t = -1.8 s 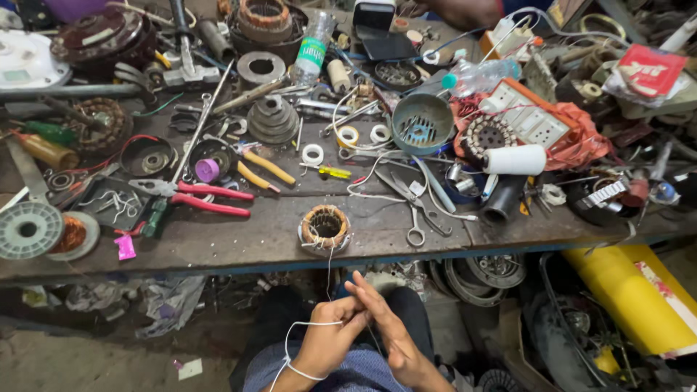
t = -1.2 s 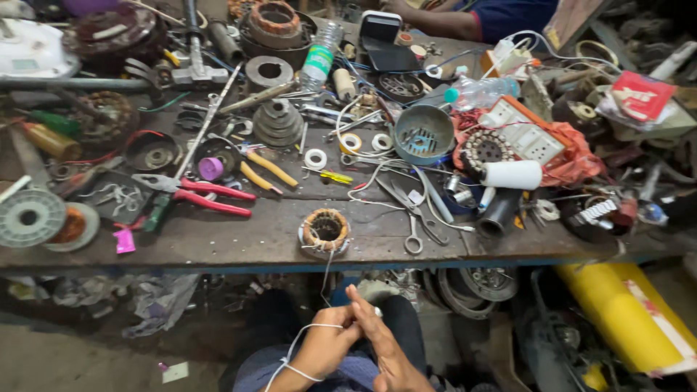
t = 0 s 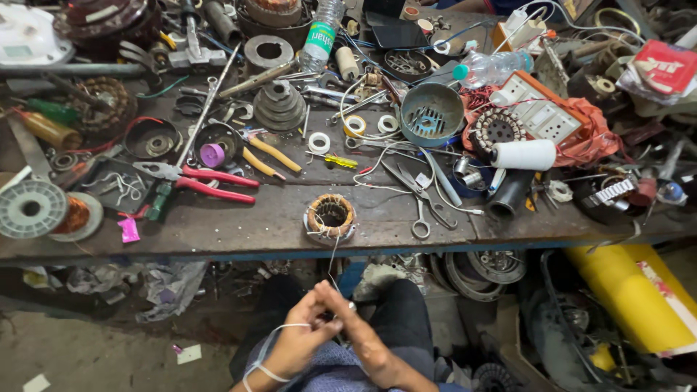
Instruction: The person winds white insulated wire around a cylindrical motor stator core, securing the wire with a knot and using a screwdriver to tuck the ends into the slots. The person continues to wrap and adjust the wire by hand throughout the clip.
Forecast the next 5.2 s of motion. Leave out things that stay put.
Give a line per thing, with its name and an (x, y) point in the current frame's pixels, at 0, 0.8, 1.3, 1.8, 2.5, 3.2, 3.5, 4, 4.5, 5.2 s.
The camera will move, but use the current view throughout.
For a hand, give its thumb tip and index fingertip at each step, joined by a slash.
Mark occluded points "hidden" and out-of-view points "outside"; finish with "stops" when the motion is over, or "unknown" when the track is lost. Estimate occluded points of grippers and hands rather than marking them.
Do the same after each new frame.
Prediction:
white lacing cord: (288, 326) (284, 329) (238, 319) outside (265, 309) (320, 327) (304, 324) (314, 280) (303, 280) (305, 271)
left hand: (338, 324)/(338, 298) (332, 319)/(335, 323) (303, 284)/(309, 284) (256, 373)/(257, 362) outside (267, 349)/(262, 353) (211, 322)/(211, 318) (357, 343)/(347, 299) (333, 309)/(334, 303) (328, 285)/(327, 296)
right hand: (374, 350)/(329, 291) (360, 354)/(320, 289) (403, 290)/(347, 238) (340, 353)/(338, 324) (325, 344)/(318, 313) (374, 317)/(366, 321) (369, 319)/(370, 309) (347, 333)/(345, 323) (349, 313)/(347, 298) (358, 268)/(353, 266)

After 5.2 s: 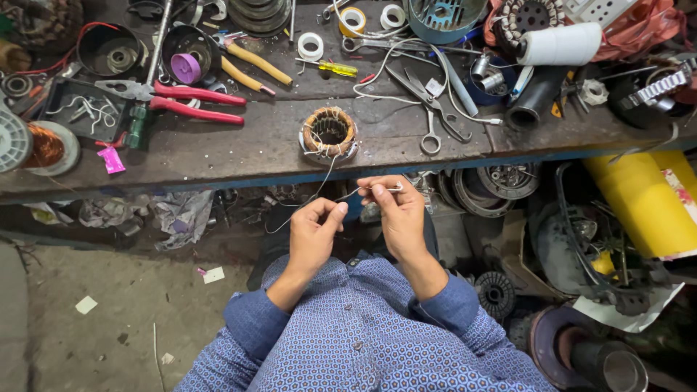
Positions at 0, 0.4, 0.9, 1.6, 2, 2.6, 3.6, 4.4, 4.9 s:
white lacing cord: (318, 193) (350, 189) (349, 178) (341, 174) (348, 170) (346, 175) (345, 178) (389, 209) (377, 221)
left hand: (344, 207)/(344, 218) (332, 195)/(323, 187) (344, 149)/(314, 107) (340, 148)/(312, 108) (339, 149)/(312, 108) (335, 155)/(314, 109) (337, 155)/(315, 108) (336, 155)/(313, 108) (372, 202)/(362, 178)
right hand: (377, 188)/(371, 186) (391, 154)/(394, 155) (375, 132)/(376, 129) (362, 126)/(363, 123) (351, 101)/(354, 97) (340, 112)/(345, 109) (359, 137)/(367, 127) (436, 280)/(444, 285) (437, 251)/(454, 233)

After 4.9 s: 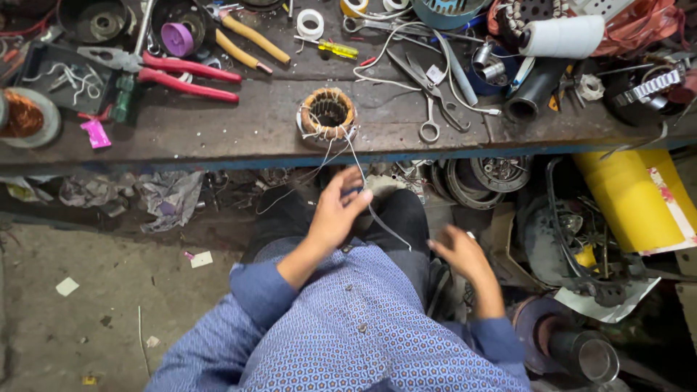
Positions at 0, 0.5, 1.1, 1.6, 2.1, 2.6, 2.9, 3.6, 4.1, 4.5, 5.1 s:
white lacing cord: (372, 212) (339, 185) (351, 190) (388, 191) (432, 227) (409, 231) (433, 221) (486, 243) (389, 228) (388, 218) (381, 206)
small copper-wound stator: (327, 117) (327, 117) (327, 117) (327, 117) (327, 117) (327, 117) (327, 117) (321, 116) (312, 111) (312, 109) (316, 114)
left hand: (368, 194)/(358, 169) (341, 203)/(340, 226) (355, 237)/(348, 246) (323, 211)/(326, 208) (256, 213)/(253, 203) (200, 277)/(190, 273) (238, 222)/(214, 203) (341, 154)/(335, 130) (335, 145)/(321, 113) (332, 145)/(323, 122) (328, 153)/(316, 123)
right hand: (430, 244)/(446, 227) (363, 203)/(356, 185) (353, 196)/(355, 174) (407, 228)/(401, 225) (517, 252)/(509, 271) (471, 253)/(465, 262) (558, 276)/(566, 282) (525, 277)/(533, 284) (455, 273)/(454, 284) (437, 256)/(436, 263) (412, 256)/(423, 271)

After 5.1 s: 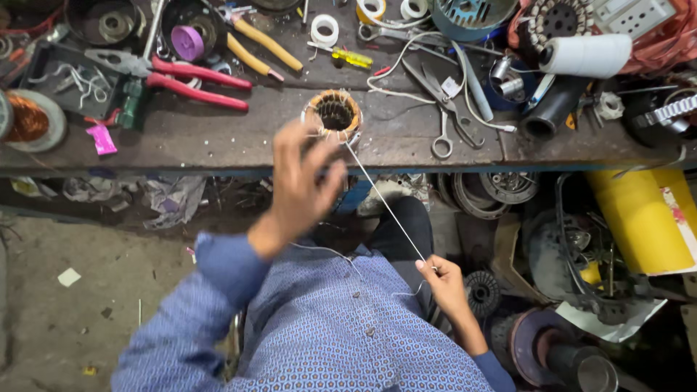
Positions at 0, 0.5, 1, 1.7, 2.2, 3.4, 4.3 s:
white lacing cord: (390, 211) (380, 225) (392, 218) (378, 216) (386, 221) (388, 210) (358, 220)
small copper-wound stator: (332, 118) (332, 118) (348, 118) (340, 115) (349, 114) (346, 119) (346, 119)
left hand: (344, 162)/(335, 133) (378, 259)/(356, 263) (348, 152)/(356, 128) (342, 147)/(346, 127) (351, 148)/(350, 124) outside (370, 253)/(355, 250)
right hand: (419, 264)/(429, 279) (405, 254)/(416, 268) (438, 242)/(434, 253) (415, 238)/(416, 258) (442, 246)/(441, 269) (428, 241)/(422, 258) (415, 241)/(407, 259)

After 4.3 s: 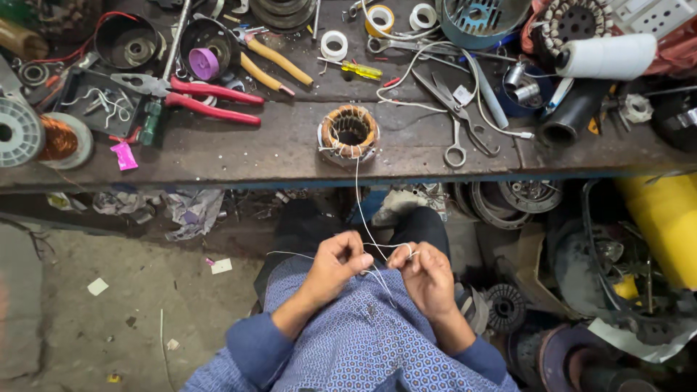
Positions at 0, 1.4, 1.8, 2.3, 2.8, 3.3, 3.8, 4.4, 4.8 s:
white lacing cord: (368, 231) (338, 229) (358, 231) (373, 223) (367, 228) (349, 222) (350, 249) (363, 218) (405, 222)
left hand: (380, 264)/(365, 262) (377, 280)/(381, 255) (371, 270)/(374, 231) (335, 249)/(335, 246) (354, 261)/(352, 258) (219, 229)/(218, 226) (350, 254)/(335, 254) (200, 215)/(196, 222) (362, 249)/(355, 249)
right hand: (426, 252)/(419, 271) (403, 234)/(388, 245) (402, 242)/(387, 255) (437, 223)/(438, 215) (368, 256)/(361, 258) (445, 211)/(442, 212) (377, 247)/(377, 256) (533, 215)/(526, 218) (361, 264)/(358, 254)

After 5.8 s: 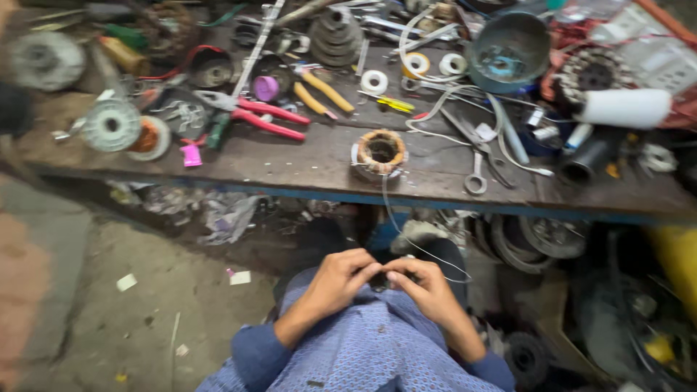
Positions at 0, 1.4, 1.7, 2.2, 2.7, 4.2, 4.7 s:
white lacing cord: (414, 245) (394, 232) (402, 236) (403, 238) (398, 233) (383, 227) (383, 226)
left hand: (377, 267)/(374, 267) (380, 242)/(384, 233) (375, 243)/(377, 240) (387, 245)/(388, 241) (387, 248)/(385, 255) (372, 189)/(361, 145) (373, 187)/(362, 144)
right hand: (389, 276)/(382, 270) (423, 235)/(428, 238) (448, 222)/(451, 226) (436, 228)/(445, 233) (419, 227)/(423, 224) (377, 136)/(380, 132) (372, 137)/(373, 133)

